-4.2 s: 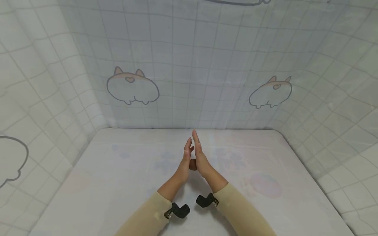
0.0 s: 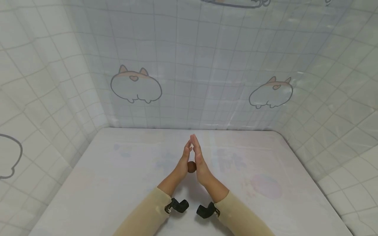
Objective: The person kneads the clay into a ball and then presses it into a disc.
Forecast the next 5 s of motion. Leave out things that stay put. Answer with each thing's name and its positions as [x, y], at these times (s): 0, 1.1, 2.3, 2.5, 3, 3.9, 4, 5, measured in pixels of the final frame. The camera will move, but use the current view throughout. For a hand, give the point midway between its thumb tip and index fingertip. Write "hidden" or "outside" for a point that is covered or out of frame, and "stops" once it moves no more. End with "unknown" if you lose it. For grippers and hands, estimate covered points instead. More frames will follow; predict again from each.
left hand: [183, 142] [182, 139] [184, 141] [183, 139] [178, 136] [179, 143] [177, 141] [186, 145]
right hand: [192, 144] [188, 144] [192, 136] [190, 139] [191, 141] [187, 141] [185, 143] [197, 135]

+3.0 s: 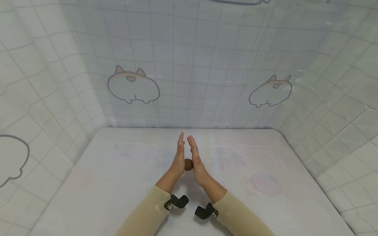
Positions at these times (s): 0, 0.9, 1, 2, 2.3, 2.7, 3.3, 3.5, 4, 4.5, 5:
brown clay ball: [188, 165] [190, 167] [189, 167] [194, 167] [195, 166] [193, 164] [191, 164] [192, 165] [191, 168] [193, 165] [206, 157]
left hand: [176, 138] [178, 144] [175, 142] [184, 147] [185, 147] [181, 141] [179, 139] [181, 140] [179, 143] [178, 143] [172, 144]
right hand: [189, 143] [185, 142] [184, 145] [195, 137] [194, 135] [189, 138] [189, 142] [191, 141] [187, 142] [192, 142] [202, 136]

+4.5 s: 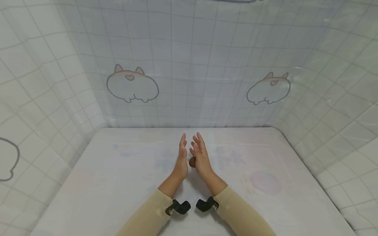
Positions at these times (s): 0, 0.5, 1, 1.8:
brown clay ball: [193, 162] [205, 154] [219, 149] hidden
left hand: [178, 140] [172, 141] [163, 141] [152, 145]
right hand: [192, 139] [201, 133] [212, 128] [220, 135]

